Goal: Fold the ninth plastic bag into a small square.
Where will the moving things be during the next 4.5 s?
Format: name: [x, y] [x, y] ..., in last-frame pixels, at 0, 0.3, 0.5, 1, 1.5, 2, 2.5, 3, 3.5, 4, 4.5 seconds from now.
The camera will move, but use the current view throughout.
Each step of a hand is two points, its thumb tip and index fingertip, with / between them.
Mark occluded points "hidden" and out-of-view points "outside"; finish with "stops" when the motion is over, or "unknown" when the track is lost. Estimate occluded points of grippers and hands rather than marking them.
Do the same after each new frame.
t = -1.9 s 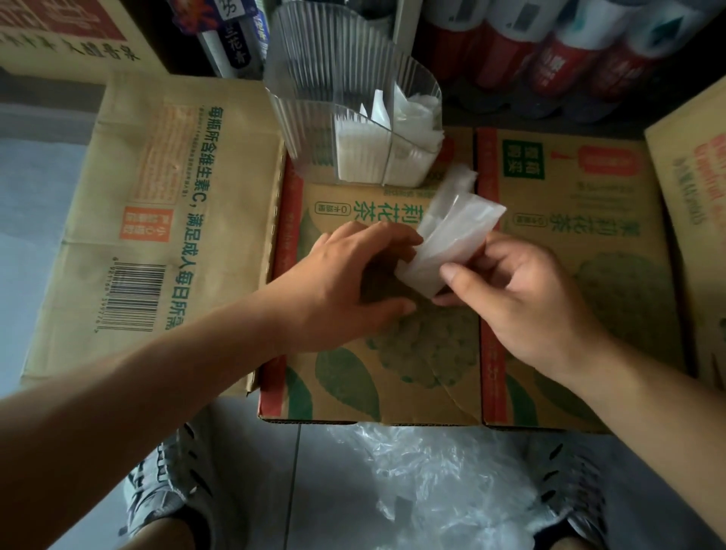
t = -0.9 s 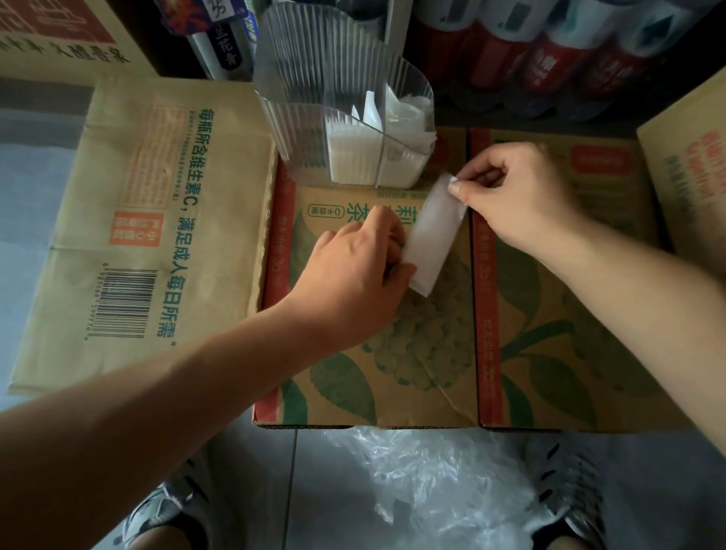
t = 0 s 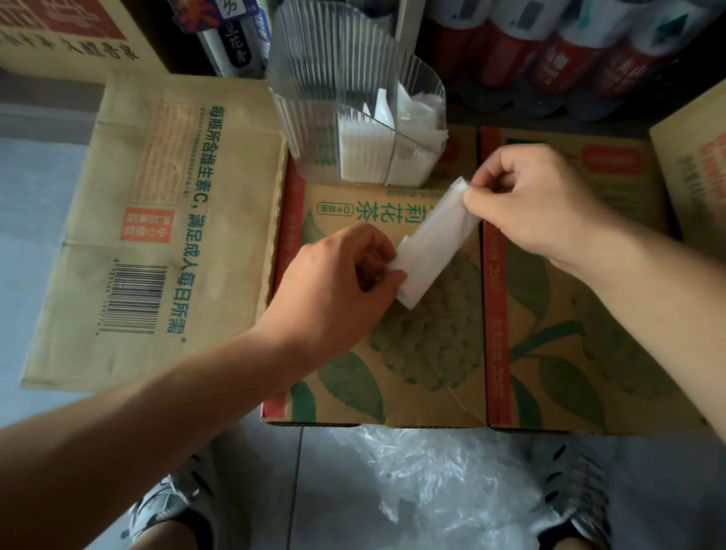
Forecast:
translucent white plastic bag: [434, 243] [433, 235] [432, 234] [429, 235] [411, 248] [408, 256] [427, 276] [421, 271] [414, 265] [416, 260] [415, 267]
left hand: [398, 274]/[391, 261] [412, 265]/[368, 226] [399, 282]/[400, 269] [391, 279]/[388, 274] [402, 220]/[432, 245] [407, 281]/[425, 246] [406, 294]/[446, 260] [417, 293]/[436, 272] [404, 263]/[418, 261] [399, 263]/[396, 263] [392, 264]/[404, 258]
right hand: [465, 196]/[465, 196] [474, 194]/[484, 187] [477, 187]/[489, 181] [472, 189]/[469, 188] [424, 278]/[428, 280] [410, 301]/[407, 303] [422, 245]/[422, 247] [421, 243]/[422, 236] [417, 254]/[426, 225] [421, 260]/[426, 259] [445, 273]/[432, 263]

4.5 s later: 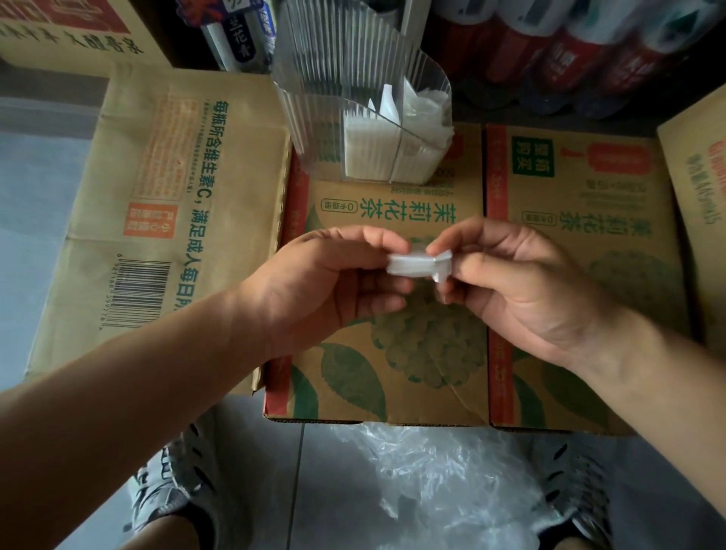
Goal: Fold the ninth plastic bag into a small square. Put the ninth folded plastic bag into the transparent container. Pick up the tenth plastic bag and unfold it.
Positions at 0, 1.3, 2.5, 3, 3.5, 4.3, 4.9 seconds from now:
translucent white plastic bag: [420, 264] [460, 69] [421, 99] hidden hidden hidden hidden
translucent white plastic bag: hidden hidden hidden hidden hidden [392, 477] [414, 481]
left hand: [396, 261]/[409, 255] [341, 174]/[292, 146] [359, 156]/[317, 67] [359, 150]/[327, 93] [352, 173]/[297, 89] [352, 494]/[347, 500] [402, 445]/[391, 460]
right hand: [450, 271]/[437, 261] [504, 77]/[471, 61] [401, 171]/[432, 97] [392, 188]/[416, 110] [428, 204]/[463, 123] [426, 540]/[432, 522] [409, 457]/[425, 439]

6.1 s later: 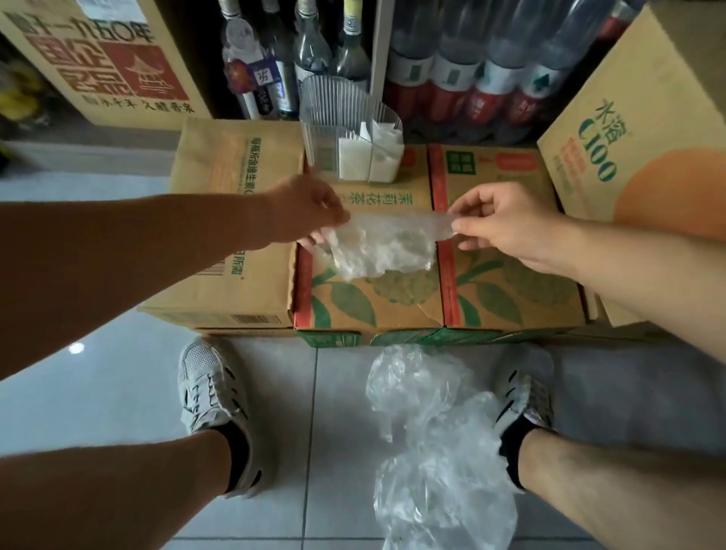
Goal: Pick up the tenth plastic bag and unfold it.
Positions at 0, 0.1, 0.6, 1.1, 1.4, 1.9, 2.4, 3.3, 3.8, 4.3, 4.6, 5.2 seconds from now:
translucent white plastic bag: [383, 242] [383, 251] [386, 241] [395, 243] [418, 257] [395, 255] [389, 254] [385, 231] [389, 233] [390, 243] [395, 241] [398, 228]
left hand: [350, 215]/[342, 222] [356, 236]/[341, 236] [400, 177]/[396, 184] [358, 183]/[366, 201] [376, 203]/[358, 198] [366, 208]/[355, 221] [363, 187]/[363, 201] [321, 167]/[331, 187] [338, 171]/[331, 183] [356, 267]/[339, 252] [352, 278]/[336, 247] [346, 262]/[346, 263]
right hand: [453, 228]/[451, 220] [451, 224]/[447, 214] [425, 193]/[423, 187] [443, 183]/[437, 183] [431, 186]/[422, 181] [421, 211]/[415, 208] [415, 191]/[413, 197] [468, 188]/[474, 202] [487, 189]/[495, 183] [469, 274]/[481, 254] [474, 267]/[484, 265] [496, 261]/[510, 257]

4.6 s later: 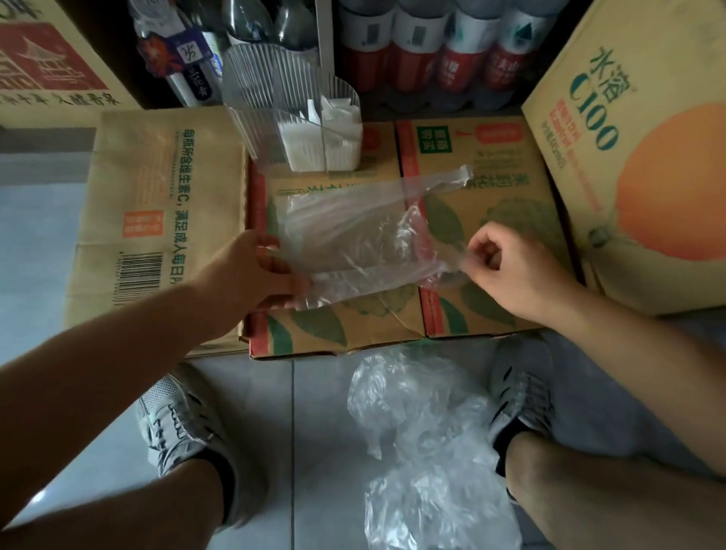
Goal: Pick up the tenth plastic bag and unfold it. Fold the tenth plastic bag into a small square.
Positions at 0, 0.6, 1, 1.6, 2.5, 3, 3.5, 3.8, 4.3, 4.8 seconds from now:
translucent white plastic bag: [361, 242] [362, 227] [367, 231] [364, 240] [368, 224] [371, 214] [375, 210] [373, 221] [370, 222] [379, 222]
left hand: [309, 294]/[294, 253] [305, 273]/[305, 273] [307, 282]/[306, 283] [315, 295]/[300, 284] [345, 273]/[344, 251] [322, 203]/[319, 221] [319, 189]/[315, 205] [320, 191]/[312, 205] [315, 197]/[306, 189] [346, 248]/[328, 197]
right hand: [457, 263]/[468, 261] [482, 255]/[497, 250] [492, 259]/[487, 262] [385, 307]/[391, 287] [394, 255]/[393, 262] [404, 199]/[416, 205] [414, 180]/[419, 178] [406, 192]/[416, 194] [401, 211]/[411, 198] [405, 199]/[410, 187]

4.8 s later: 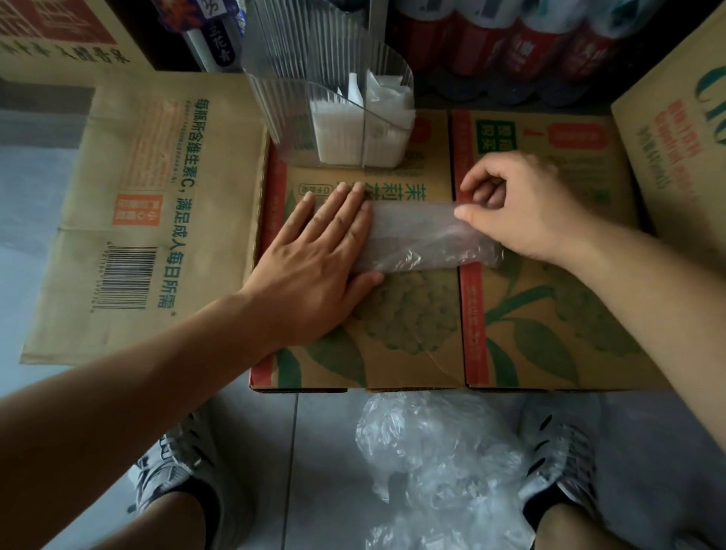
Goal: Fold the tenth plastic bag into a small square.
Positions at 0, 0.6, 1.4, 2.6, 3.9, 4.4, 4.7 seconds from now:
translucent white plastic bag: [420, 235] [421, 234] [403, 233] [403, 206] [410, 214] [447, 207] [416, 216]
left hand: [377, 265]/[361, 198] [381, 271]/[361, 196] [366, 265]/[365, 248] [346, 194]/[339, 188] [379, 268]/[368, 196] stops
right hand: [455, 209]/[462, 194] [463, 281]/[464, 222] [425, 271]/[436, 249] [439, 190]/[446, 200] [449, 191]/[453, 180] [396, 271]/[399, 208] [425, 252]/[441, 191]

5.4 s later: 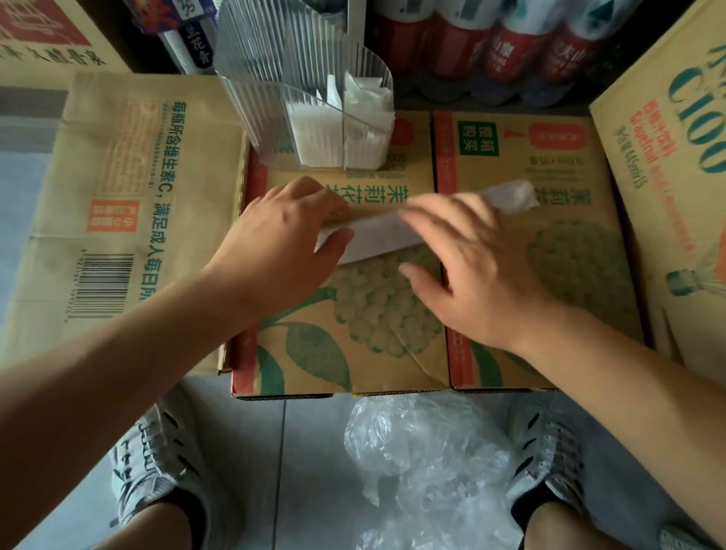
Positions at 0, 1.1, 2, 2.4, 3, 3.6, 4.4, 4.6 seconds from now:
translucent white plastic bag: [391, 231] [415, 218] [424, 224] [423, 215] [411, 225] [404, 221] [402, 227] [406, 221]
left hand: [351, 228]/[346, 213] [377, 243]/[388, 254] [416, 256]/[397, 249] [409, 264]/[400, 227] [399, 254]/[386, 230] [391, 232]/[375, 223] [387, 235]/[368, 224] [386, 253]/[365, 230]
right hand: [405, 261]/[410, 211] [409, 278]/[405, 251] [428, 231]/[425, 231] [440, 168]/[441, 171] [422, 168]/[421, 174] [408, 150]/[408, 159] [393, 178]/[403, 185] [412, 168]/[422, 173]

